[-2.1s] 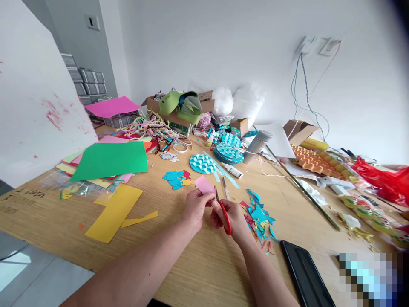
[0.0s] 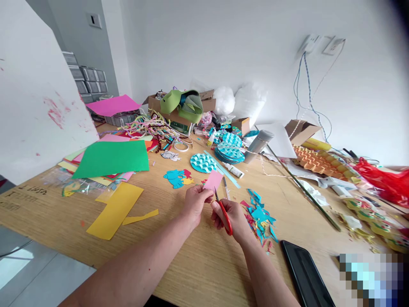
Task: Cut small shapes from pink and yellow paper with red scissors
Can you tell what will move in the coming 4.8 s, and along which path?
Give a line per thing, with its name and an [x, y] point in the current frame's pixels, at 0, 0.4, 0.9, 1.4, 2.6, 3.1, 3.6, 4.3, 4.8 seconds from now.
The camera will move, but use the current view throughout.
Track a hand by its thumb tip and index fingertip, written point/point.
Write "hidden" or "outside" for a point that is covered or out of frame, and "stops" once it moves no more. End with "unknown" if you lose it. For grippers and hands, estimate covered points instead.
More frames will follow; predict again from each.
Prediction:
small pink paper piece: [213, 181] [214, 181] [217, 182] [219, 183] [225, 189] [226, 191] [227, 192] [228, 193] [227, 197]

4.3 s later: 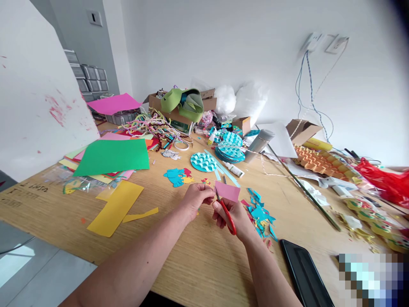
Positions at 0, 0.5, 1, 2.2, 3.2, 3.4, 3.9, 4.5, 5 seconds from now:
small pink paper piece: [228, 192] [227, 195] [227, 198] [218, 187] [221, 193] stops
left hand: [216, 193]/[214, 196] [216, 193]/[213, 195] [215, 192]/[212, 194] [209, 184]/[205, 187] [213, 189]/[211, 190] [214, 190]/[212, 191] [214, 192]/[212, 192] [213, 190]/[212, 191] [214, 189]/[211, 188]
right hand: [210, 205]/[217, 215] [209, 206]/[215, 211] [210, 203]/[216, 215] [210, 208]/[216, 223] [215, 206]/[219, 223] [215, 206]/[219, 224] [214, 208]/[218, 223] [213, 210]/[222, 221] [214, 205]/[218, 221]

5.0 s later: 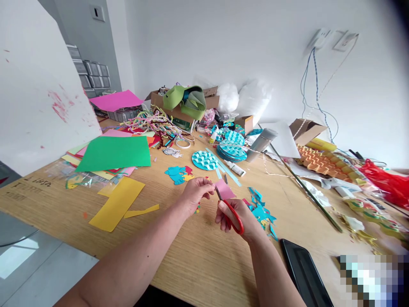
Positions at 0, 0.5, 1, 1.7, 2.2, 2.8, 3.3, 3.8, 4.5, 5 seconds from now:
small pink paper piece: [224, 190] [222, 189] [223, 191] [224, 193] [224, 192] [224, 192] [225, 193] [217, 202] stops
left hand: [215, 187]/[212, 186] [214, 186]/[212, 187] [214, 189]/[212, 189] [216, 191]/[214, 192] [217, 191]/[215, 193] [217, 190]/[215, 192] [218, 193]/[216, 195] [218, 192]/[216, 193] stops

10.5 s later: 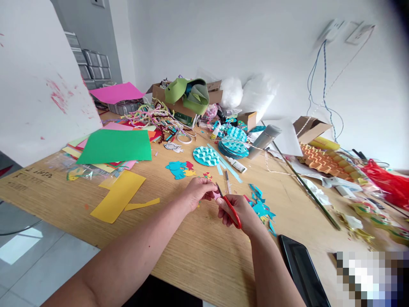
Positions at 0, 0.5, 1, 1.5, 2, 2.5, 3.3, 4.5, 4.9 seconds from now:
red-handled scissors: [229, 206] [229, 206] [230, 205] [230, 205] [229, 205] [230, 205] [229, 206] [236, 199] [238, 197]
right hand: [213, 200]/[221, 212] [212, 200]/[221, 213] [212, 200]/[221, 213] [213, 200]/[221, 213] [212, 200]/[220, 212] [213, 200]/[220, 212] [213, 199]/[220, 214] [218, 194]/[222, 197] [221, 192]/[225, 193]

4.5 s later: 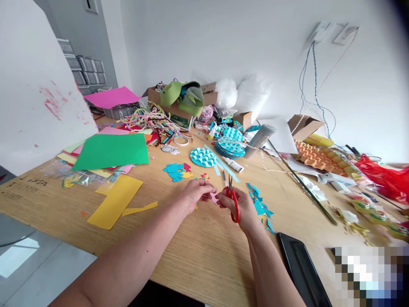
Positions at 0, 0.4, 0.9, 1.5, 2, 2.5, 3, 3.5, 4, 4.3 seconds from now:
red-handled scissors: [233, 200] [235, 197] [233, 198] [233, 197] [219, 204] stops
small pink paper piece: [214, 198] [217, 198] [216, 199] [215, 198] [211, 189] stops
right hand: [215, 195]/[220, 198] [218, 193]/[223, 193] [217, 196]/[222, 196] [220, 190]/[220, 196] [207, 194]/[213, 205] stops

